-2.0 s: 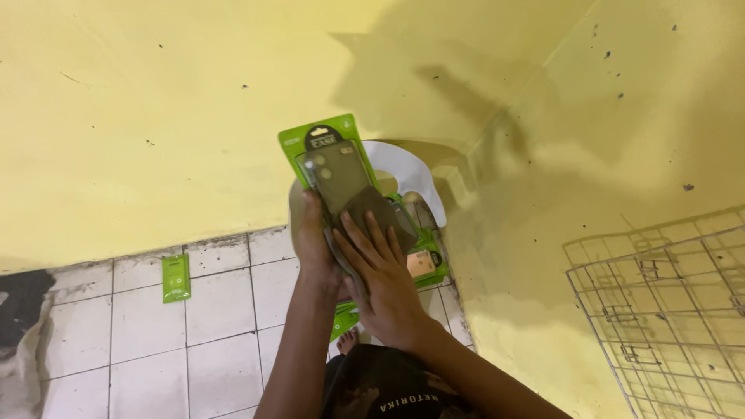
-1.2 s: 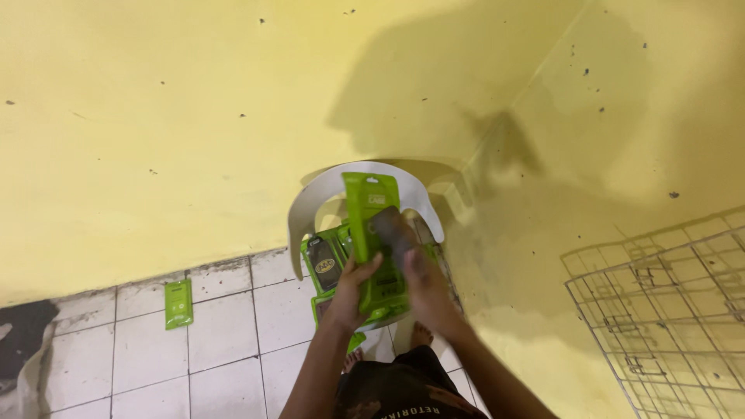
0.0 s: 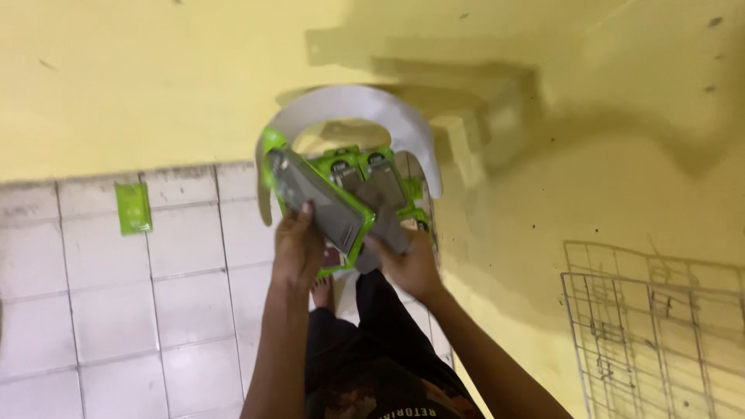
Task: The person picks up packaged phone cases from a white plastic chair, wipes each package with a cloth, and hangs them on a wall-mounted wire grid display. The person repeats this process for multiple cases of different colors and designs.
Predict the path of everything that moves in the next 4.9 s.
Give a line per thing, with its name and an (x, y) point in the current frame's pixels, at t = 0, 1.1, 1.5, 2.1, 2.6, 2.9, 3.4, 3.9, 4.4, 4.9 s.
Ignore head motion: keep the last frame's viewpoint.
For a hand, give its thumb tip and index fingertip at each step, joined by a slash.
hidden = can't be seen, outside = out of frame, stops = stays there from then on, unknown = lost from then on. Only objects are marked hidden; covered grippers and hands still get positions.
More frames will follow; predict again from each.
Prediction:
smoky gray phone case in green package: (320, 204) (293, 284) (210, 365) outside outside hidden hidden hidden hidden hidden
dark gray cloth: (385, 236) (352, 224) (372, 197) stops
left hand: (309, 207)/(312, 190) (286, 284)/(276, 278) (198, 377)/(184, 349) outside outside unknown
right hand: (371, 241)/(374, 241) (345, 250)/(342, 227) (241, 300)/(258, 317) (18, 371)/(33, 370) outside unknown

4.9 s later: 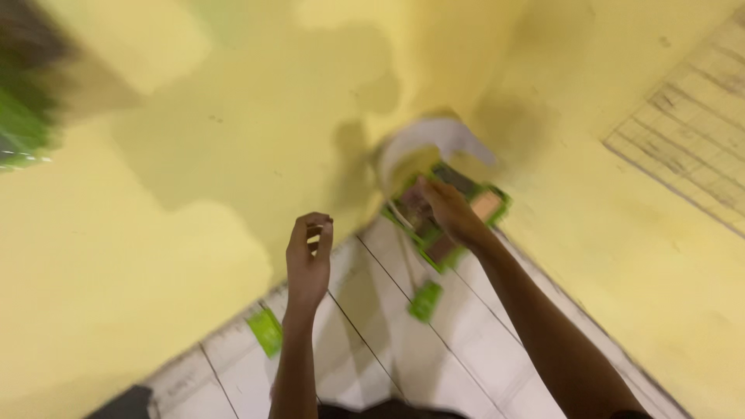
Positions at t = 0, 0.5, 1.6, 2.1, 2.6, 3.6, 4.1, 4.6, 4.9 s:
dark gray cloth: (432, 213) (432, 213) (432, 213) (432, 213) (438, 199) (477, 144) (512, 134) (505, 88) (498, 105)
pink phone case in green package: (485, 206) (485, 206) (480, 194) (498, 201) (464, 239) (475, 145) (452, 116) (502, 113) (507, 111)
left hand: (330, 226)/(329, 221) (455, 216)/(449, 216) (492, 197)/(475, 195) (477, 195)/(486, 197) (461, 225)/(461, 228) (474, 141)/(481, 128) (463, 100)/(439, 101) (490, 91)/(464, 88) (509, 91)/(491, 85)
right hand: (426, 181)/(411, 201) (538, 180)/(527, 193) (503, 182)/(503, 176) (508, 164)/(504, 164) (440, 198)/(444, 191) (499, 137)/(481, 108) (537, 83)/(521, 88) (533, 60)/(512, 63) (529, 85)/(514, 73)

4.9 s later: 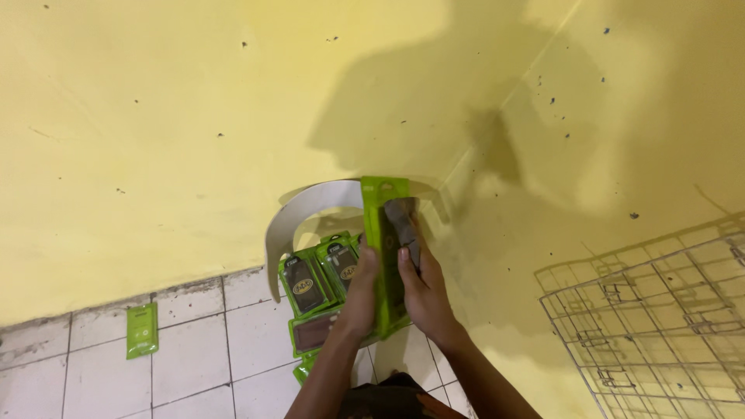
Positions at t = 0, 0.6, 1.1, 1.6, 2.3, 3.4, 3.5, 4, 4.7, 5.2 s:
dark gray cloth: (400, 235) (364, 218) (352, 270) (357, 267) (360, 264) (361, 255) stops
pink phone case in green package: (389, 256) (357, 238) (331, 240) (364, 276) (339, 339) (209, 387) (185, 405) outside outside hidden
left hand: (375, 246)/(376, 218) (330, 233)/(355, 216) (302, 228)/(329, 216) (377, 288)/(379, 256) (334, 334)/(329, 327) (238, 411)/(175, 385) outside outside outside unknown
right hand: (404, 253)/(407, 220) (344, 257)/(336, 216) (353, 308)/(336, 270) (391, 260)/(374, 261) (356, 255)/(359, 241) (211, 372)/(215, 380) (187, 372)/(184, 375) outside outside unknown

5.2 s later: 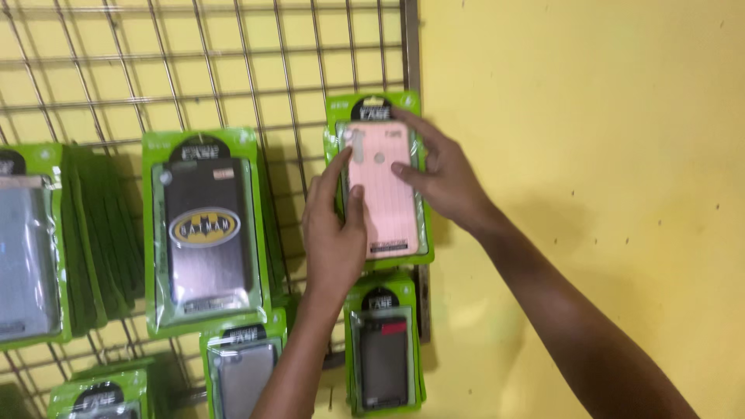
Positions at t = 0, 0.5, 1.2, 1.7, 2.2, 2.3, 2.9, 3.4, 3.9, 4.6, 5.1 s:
pink phone case in green package: (380, 183) (385, 187) (327, 218) hidden hidden hidden hidden hidden hidden hidden hidden
left hand: (356, 187)/(346, 147) (364, 186)/(350, 152) outside/(383, 380) outside outside outside outside outside outside outside outside
right hand: (392, 169)/(390, 110) (394, 171)/(394, 126) (472, 374)/(464, 366) outside outside outside outside outside outside outside outside/(688, 414)

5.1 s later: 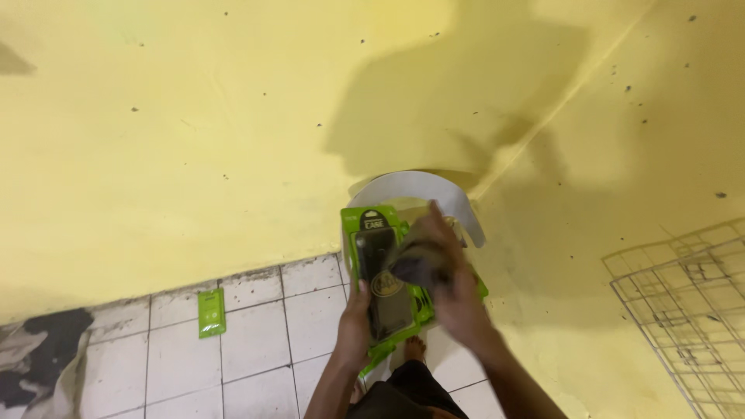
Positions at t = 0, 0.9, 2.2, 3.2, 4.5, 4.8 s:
dark gray cloth: (419, 263) (373, 260) (399, 276) (486, 227) (413, 262) (411, 263)
black Batman-logo phone case in green package: (383, 279) (367, 264) (383, 270) (426, 250) (400, 286) (388, 290)
left hand: (363, 280)/(373, 264) (344, 269)/(373, 253) (364, 265)/(392, 257) (424, 241)/(418, 236) (398, 273)/(392, 276) (387, 278)/(384, 283)
right hand: (429, 266)/(422, 220) (366, 299)/(353, 262) (402, 308)/(390, 272) (495, 237)/(483, 241) (425, 258)/(425, 255) (431, 266)/(431, 257)

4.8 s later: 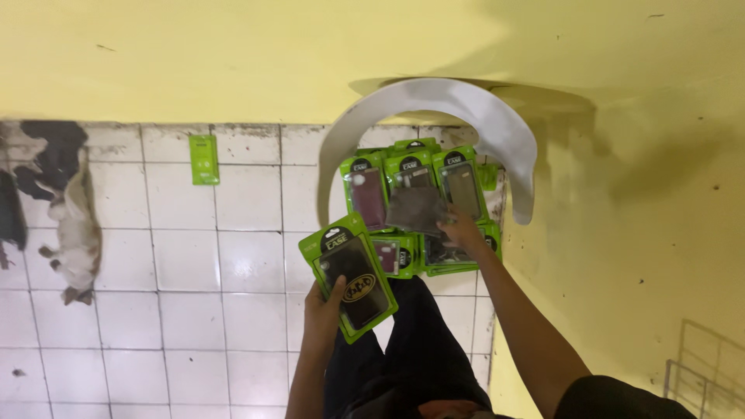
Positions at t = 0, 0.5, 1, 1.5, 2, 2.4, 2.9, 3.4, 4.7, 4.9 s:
dark gray cloth: (416, 209) (409, 279) (409, 279) (409, 279) (409, 279) (409, 279) (409, 279) (409, 279) (440, 233) (440, 231)
black Batman-logo phone case in green package: (350, 279) (273, 331) (80, 371) hidden hidden hidden hidden hidden hidden hidden
left hand: (343, 278)/(344, 273) (224, 371)/(242, 351) outside unknown
right hand: (439, 224)/(446, 206) (288, 353)/(293, 339) outside unknown

